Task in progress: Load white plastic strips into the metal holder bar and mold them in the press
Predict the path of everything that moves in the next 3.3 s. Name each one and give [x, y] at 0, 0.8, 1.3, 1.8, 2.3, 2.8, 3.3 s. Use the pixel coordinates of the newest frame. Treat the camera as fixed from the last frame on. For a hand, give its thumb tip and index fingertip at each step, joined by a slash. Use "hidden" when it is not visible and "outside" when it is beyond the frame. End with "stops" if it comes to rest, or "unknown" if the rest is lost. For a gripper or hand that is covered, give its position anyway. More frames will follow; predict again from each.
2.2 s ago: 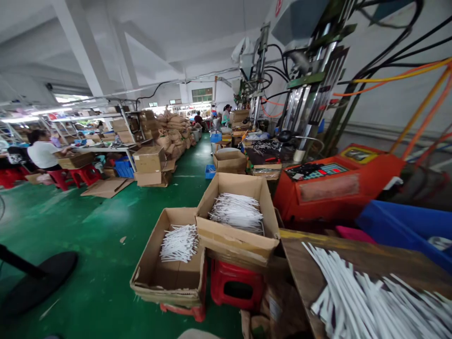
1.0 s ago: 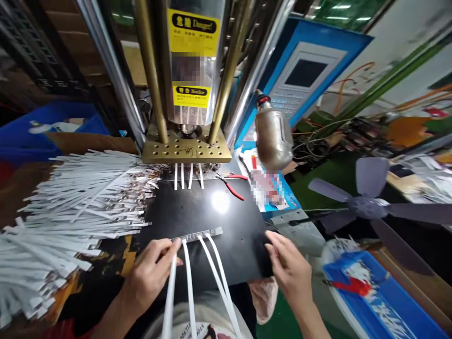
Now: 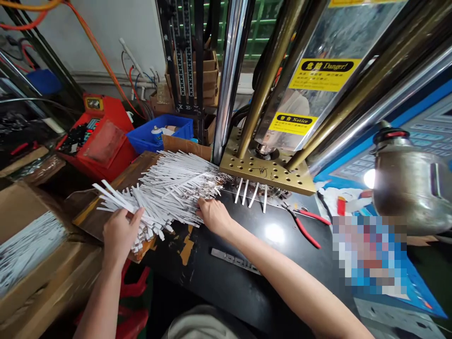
white plastic strip: hidden [340, 300] [269, 338] [261, 327] [262, 307] [261, 328] [264, 319]
white plastic strip: hidden hidden [201, 291] [229, 314] [235, 300] [226, 305] [231, 310]
white plastic strip: hidden [232, 219] [232, 219] [232, 219] [228, 222] [324, 293] [286, 315]
white plastic strip: hidden hidden [190, 193] [190, 193] [190, 193] [197, 205] [197, 289]
left hand: [141, 209]/[131, 215] [208, 199]/[209, 201] [225, 245]/[235, 242] [239, 260]/[245, 265] [208, 169]/[203, 168] [207, 166]/[206, 162] [223, 254]/[232, 256]
right hand: [201, 211]/[202, 209] [285, 257]/[278, 255] [261, 273]/[252, 271] [262, 269]/[249, 267] [259, 225]/[259, 232] [277, 272]/[269, 272] [267, 267]/[258, 266]

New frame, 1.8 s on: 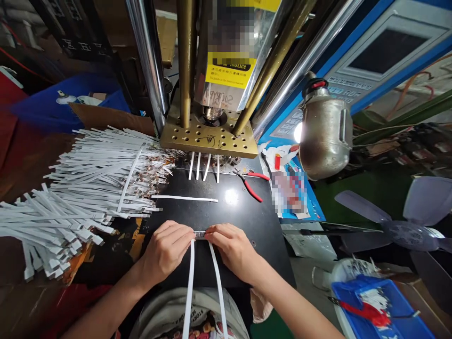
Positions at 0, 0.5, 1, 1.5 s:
white plastic strip: [219, 285] [220, 268] [218, 286] [221, 277]
white plastic strip: [190, 287] [196, 272] [187, 281] [193, 282]
white plastic strip: [185, 199] [183, 202] [262, 246] [233, 277]
white plastic strip: [129, 179] [129, 179] [111, 201] [151, 284]
left hand: [193, 239]/[199, 241] [149, 147]/[143, 147] [123, 142]/[122, 136] [177, 238]/[185, 237]
right hand: [216, 238]/[205, 240] [214, 197]/[215, 203] [228, 238]/[221, 240] [220, 236]/[213, 237]

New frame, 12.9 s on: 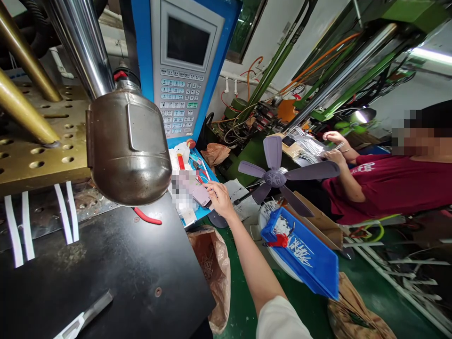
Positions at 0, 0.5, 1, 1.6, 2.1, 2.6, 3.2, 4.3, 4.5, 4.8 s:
metal holder bar: [81, 320] [71, 331] outside outside outside outside outside outside outside outside
white plastic runner scrap: [69, 330] outside outside outside [213, 269] hidden hidden hidden hidden hidden
right hand: [211, 191]/[207, 194] [187, 212]/[182, 212] [45, 151]/[49, 153] [46, 319]/outside [203, 245]/[205, 235] outside outside outside outside outside

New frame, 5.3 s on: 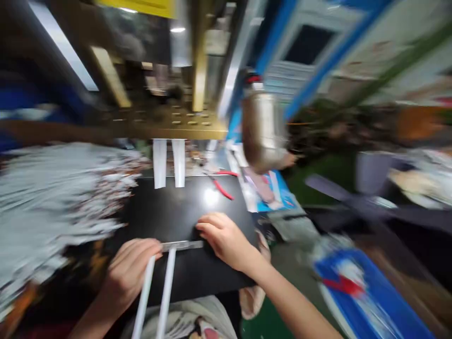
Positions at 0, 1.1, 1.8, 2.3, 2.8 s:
metal holder bar: [177, 246] [156, 248] [161, 243] [166, 243] [136, 235]
white plastic strip: [144, 297] [143, 303] [142, 296] [147, 269] [113, 264]
white plastic strip: [167, 294] [166, 300] [165, 291] [167, 268] [139, 259]
white plastic strip: hidden [14, 293] [123, 303] [132, 269] [95, 266]
white plastic strip: hidden [210, 238] [181, 289] [177, 267] [151, 256]
left hand: [150, 263]/[162, 255] [60, 222]/[54, 207] [134, 252]/[142, 248] [133, 248]/[144, 239] [94, 250]/[106, 240]
right hand: [201, 233]/[194, 233] [180, 248]/[174, 250] [181, 248]/[172, 250] unknown

